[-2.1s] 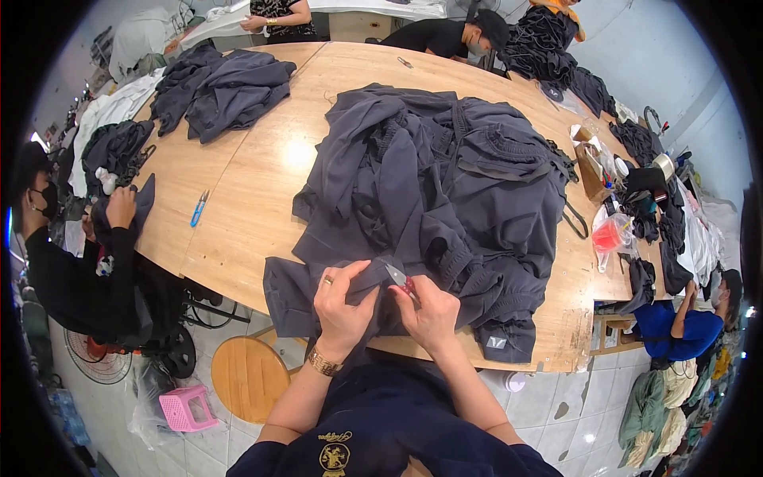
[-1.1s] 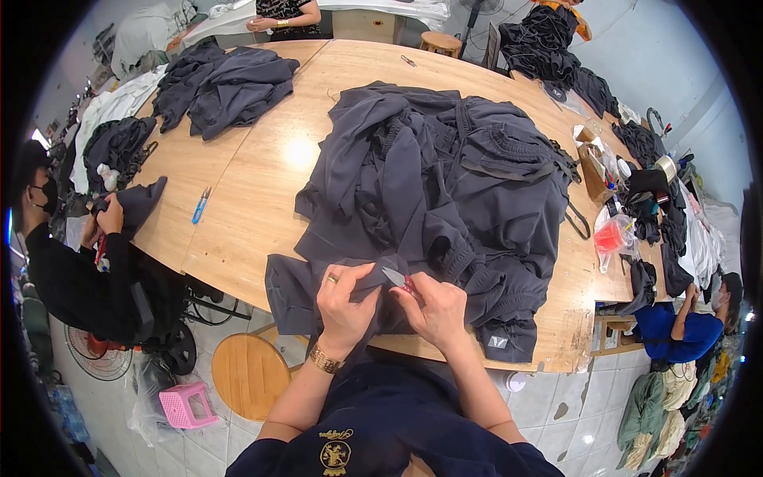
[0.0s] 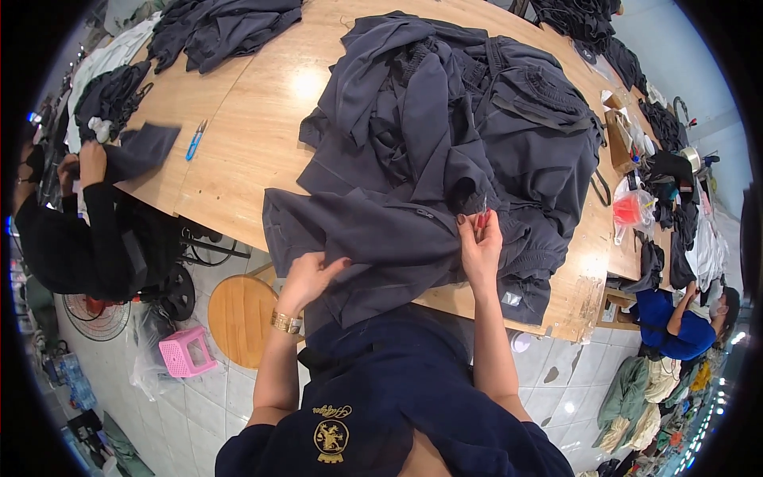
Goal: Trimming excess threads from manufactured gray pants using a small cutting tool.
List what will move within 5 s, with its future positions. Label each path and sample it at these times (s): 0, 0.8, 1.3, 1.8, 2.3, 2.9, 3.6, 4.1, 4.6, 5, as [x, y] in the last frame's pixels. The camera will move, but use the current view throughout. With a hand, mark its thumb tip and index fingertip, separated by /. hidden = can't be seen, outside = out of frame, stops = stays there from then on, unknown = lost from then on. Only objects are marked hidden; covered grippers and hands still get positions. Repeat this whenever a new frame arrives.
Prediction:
red-handled thread snips: [482, 215] [492, 216] [446, 214] [495, 234] [442, 246] [463, 233] [425, 227] [404, 230] [392, 239] [392, 240]
gray pants: [387, 236] [397, 219] [369, 207] [368, 183] [346, 179] [368, 180] [367, 196] stops
left hand: [342, 256]/[326, 266] [356, 224]/[339, 224] [432, 261]/[425, 242] [340, 170]/[355, 166] [328, 189]/[338, 202] [345, 185]/[376, 194] [342, 223]/[366, 222] [346, 228]/[370, 223] [346, 239]/[361, 226] [348, 236]/[363, 238]
right hand: [460, 216]/[471, 227] [479, 219]/[485, 214] [419, 229]/[432, 220] [445, 239]/[468, 237] [417, 256]/[426, 250] [435, 233]/[452, 240] [398, 230]/[407, 219] [393, 240]/[403, 231] [379, 250]/[403, 247] [379, 250]/[402, 244]

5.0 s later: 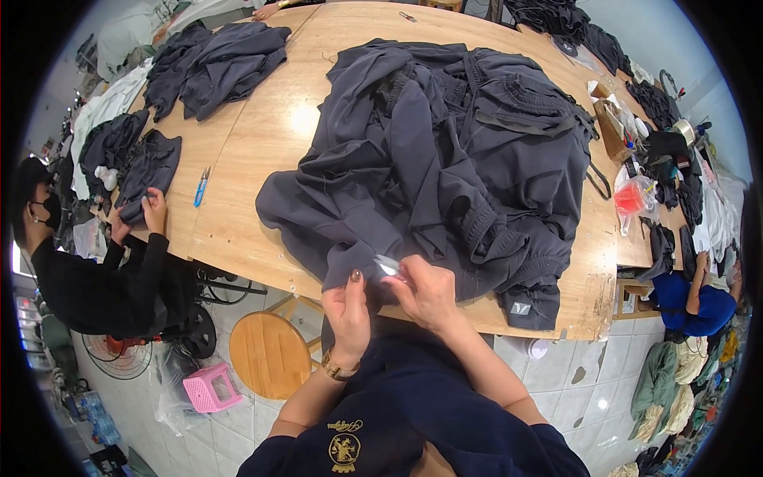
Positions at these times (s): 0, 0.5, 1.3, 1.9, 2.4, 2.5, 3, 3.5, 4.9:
red-handled thread snips: [395, 270] [395, 270] [394, 271] [395, 269] [392, 269] [393, 269] [403, 264] [437, 247] [452, 251]
left hand: [353, 271]/[367, 271] [351, 270]/[365, 283] [350, 276]/[362, 258] [352, 270]/[356, 253] [346, 275]/[354, 256] [345, 274]/[352, 255] [343, 275]/[356, 254] [365, 264]/[367, 270] [351, 250]/[370, 234]
right hand: [384, 281]/[405, 273] [385, 282]/[405, 274] [383, 284]/[403, 275] [384, 281]/[403, 274] [382, 282]/[403, 276] [382, 283]/[404, 276] [389, 277]/[407, 270] [407, 259]/[422, 254] [419, 266]/[446, 262]

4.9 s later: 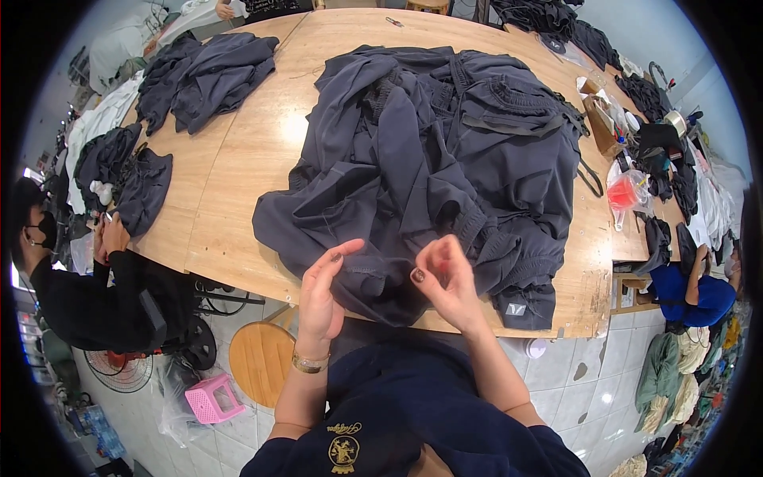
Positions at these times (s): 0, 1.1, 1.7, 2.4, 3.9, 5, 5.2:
red-handled thread snips: [441, 256] [397, 269] [427, 324] [391, 276] [398, 266] [396, 273] [394, 278]
left hand: [341, 259]/[359, 243] [338, 254]/[351, 245] [327, 250]/[341, 242] [330, 253]/[343, 243] [357, 266]/[352, 252] [346, 261]/[347, 255] [341, 259]/[344, 253]
right hand: [409, 272]/[436, 267] [380, 285]/[390, 256] [398, 318]/[403, 294] [383, 288]/[403, 277] [388, 281]/[401, 270] [391, 286]/[406, 272] [390, 290]/[407, 274]

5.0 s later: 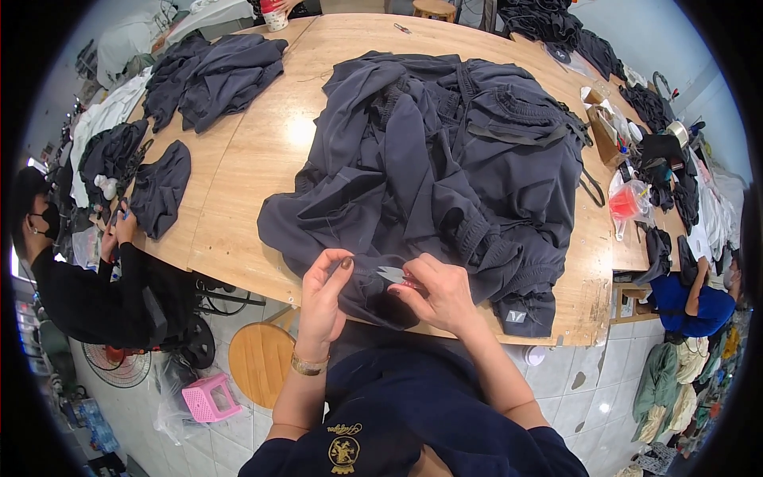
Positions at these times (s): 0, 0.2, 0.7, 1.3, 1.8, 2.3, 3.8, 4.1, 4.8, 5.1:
red-handled thread snips: [399, 278] [397, 283] [393, 281] [398, 299] [413, 324] [401, 284] [395, 280] [409, 280] [394, 287] [403, 271]
right hand: [394, 290]/[409, 276] [392, 294]/[410, 279] [388, 294]/[406, 277] [388, 301]/[391, 274] [394, 316]/[400, 302] [389, 296]/[417, 288] [386, 295]/[411, 281] [388, 290]/[407, 278] [381, 284]/[383, 265] [396, 281]/[410, 274]

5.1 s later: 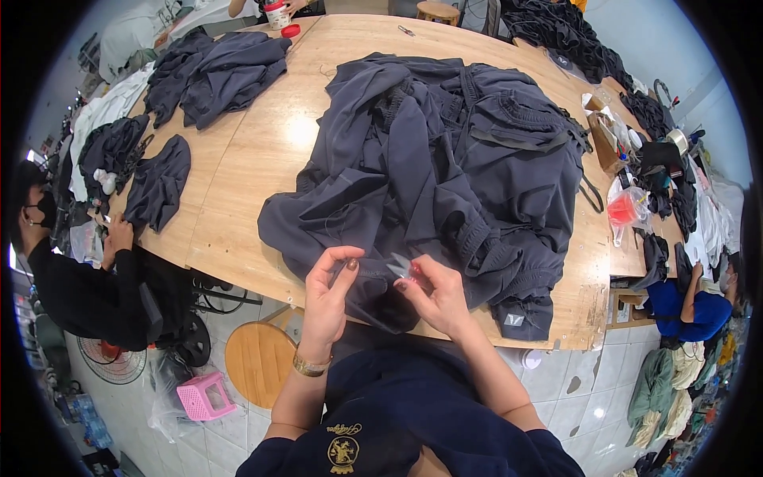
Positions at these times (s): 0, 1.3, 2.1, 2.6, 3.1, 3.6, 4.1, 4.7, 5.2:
red-handled thread snips: [405, 272] [399, 281] [393, 279] [398, 279] [393, 278] [410, 256] [412, 245] [408, 253] [401, 268]
left hand: [358, 263]/[361, 254] [349, 262]/[354, 250] [350, 262]/[355, 249] [348, 261]/[354, 248] [350, 262]/[355, 249] [352, 260]/[357, 248] [376, 279]/[378, 260] [371, 273]/[372, 268] [370, 272]/[371, 266]
right hand: [398, 282]/[412, 276] [389, 294]/[411, 284] [385, 292]/[407, 281] [389, 292]/[410, 281] [385, 292]/[407, 281] [391, 264]/[397, 259] [399, 252]/[406, 271] [402, 261]/[407, 263] [396, 283]/[421, 270]

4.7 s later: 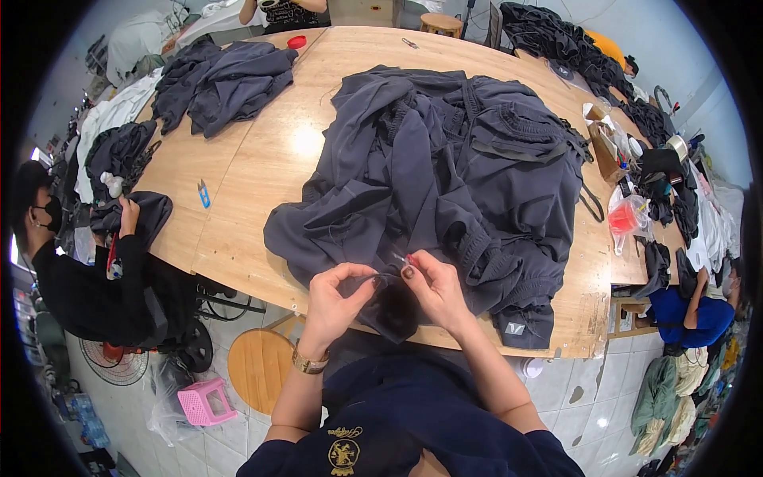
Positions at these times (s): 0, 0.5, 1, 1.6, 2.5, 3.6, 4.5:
red-handled thread snips: [409, 262] [401, 277] [402, 276] [398, 279] hidden [395, 280] [395, 282]
right hand: [402, 270]/[408, 272] [397, 291]/[421, 279] stops

